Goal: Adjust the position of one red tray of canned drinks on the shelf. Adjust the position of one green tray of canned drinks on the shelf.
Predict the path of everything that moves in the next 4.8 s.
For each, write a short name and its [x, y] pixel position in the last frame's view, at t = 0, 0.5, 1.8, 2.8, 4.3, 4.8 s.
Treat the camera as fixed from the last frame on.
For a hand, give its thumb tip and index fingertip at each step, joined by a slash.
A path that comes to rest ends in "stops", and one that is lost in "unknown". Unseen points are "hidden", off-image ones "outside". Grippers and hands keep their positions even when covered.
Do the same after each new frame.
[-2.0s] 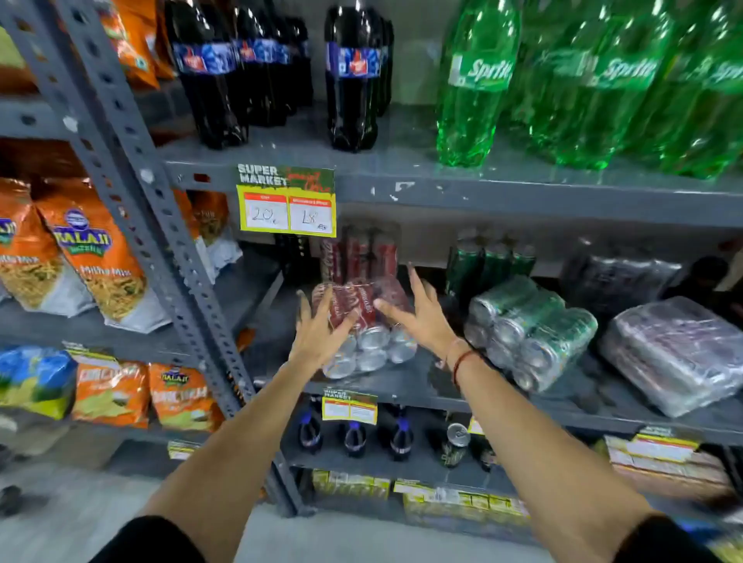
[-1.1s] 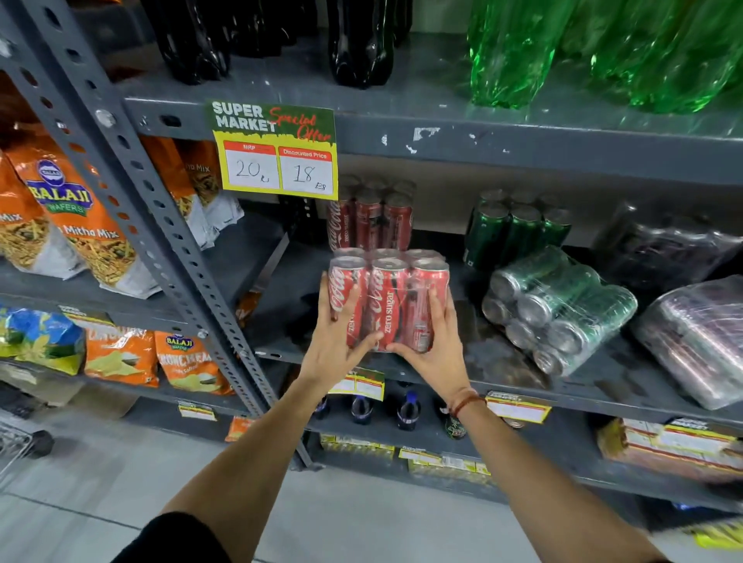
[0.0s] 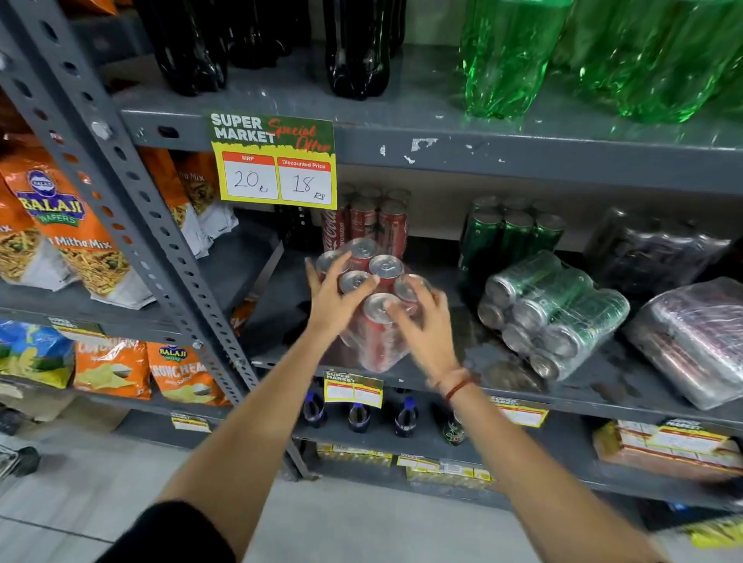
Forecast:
red Coca-Cola can six-pack: [371, 302] [370, 301] [354, 288] [308, 292] stops
green can six-pack: [551, 313] [551, 313] [551, 313] [546, 313] [526, 320] [543, 322]
left hand: [376, 281]/[353, 256] [370, 285]/[340, 275] [305, 309]/[332, 249] [557, 308]/[544, 260] [542, 306]/[494, 285] [543, 281]/[529, 260]
right hand: [384, 305]/[401, 281] [400, 258]/[412, 245] [353, 279]/[383, 267] [563, 309]/[605, 283] [565, 308]/[562, 284] [619, 328]/[596, 311]

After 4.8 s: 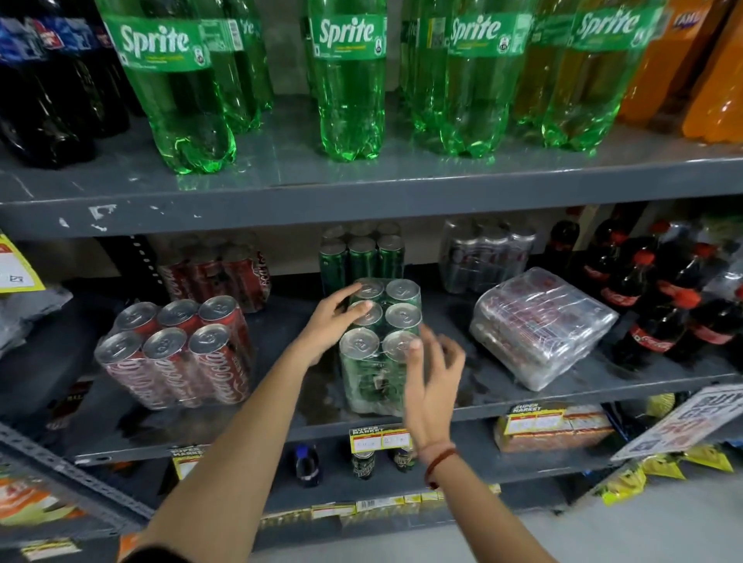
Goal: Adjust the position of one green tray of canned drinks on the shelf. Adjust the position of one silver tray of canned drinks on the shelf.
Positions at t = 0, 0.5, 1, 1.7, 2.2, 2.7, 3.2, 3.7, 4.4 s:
green can six-pack: [381, 344] [380, 337] [367, 339] stops
silver can six-pack: [542, 326] [542, 326] [542, 326] [542, 326] [535, 326] [530, 314] [539, 325] [544, 325] [550, 321]
left hand: [371, 305]/[363, 285] [442, 356]/[356, 316] [340, 364]/[347, 297] [482, 313]/[448, 253] [590, 337]/[490, 280] [550, 354]/[504, 262] [524, 383]/[520, 305] [575, 330]/[519, 291] [552, 295]/[543, 269]
right hand: [413, 343]/[412, 325] [376, 316]/[378, 286] [367, 320]/[409, 289] [532, 275]/[559, 256] [557, 319]/[551, 275] [544, 329]/[578, 275] [552, 374]/[608, 321] [584, 303]/[585, 263] [533, 334]/[570, 308]

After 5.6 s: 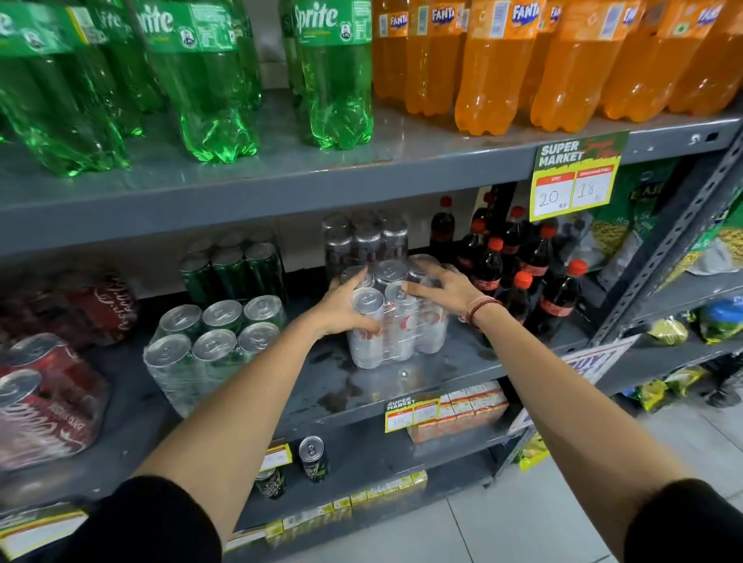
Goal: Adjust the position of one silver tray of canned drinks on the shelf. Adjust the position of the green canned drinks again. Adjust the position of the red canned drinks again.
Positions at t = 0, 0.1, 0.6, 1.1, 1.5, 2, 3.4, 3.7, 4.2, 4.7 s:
red Coca-Cola can six-pack: [46, 400] [46, 400] [46, 400] [46, 400] [46, 400] [46, 400] [46, 400] [46, 392] [53, 406] [44, 418]
green can six-pack: [215, 351] [215, 351] [215, 351] [215, 351] [215, 351] [221, 358] [227, 381] stops
silver can six-pack: [395, 311] [394, 311] [402, 330] [405, 332] [422, 326] stops
left hand: [380, 329]/[366, 266] [379, 333]/[365, 267] [387, 356]/[371, 285] [389, 363]/[371, 287] [263, 326]/[228, 269] [210, 392]/[183, 315] outside outside outside outside
right hand: [403, 286]/[415, 265] [402, 287]/[415, 266] [413, 309]/[423, 283] [414, 312]/[424, 286] [308, 307]/[336, 258] [233, 380]/[250, 306] outside/[50, 310] outside/[27, 345] outside/[6, 370] outside

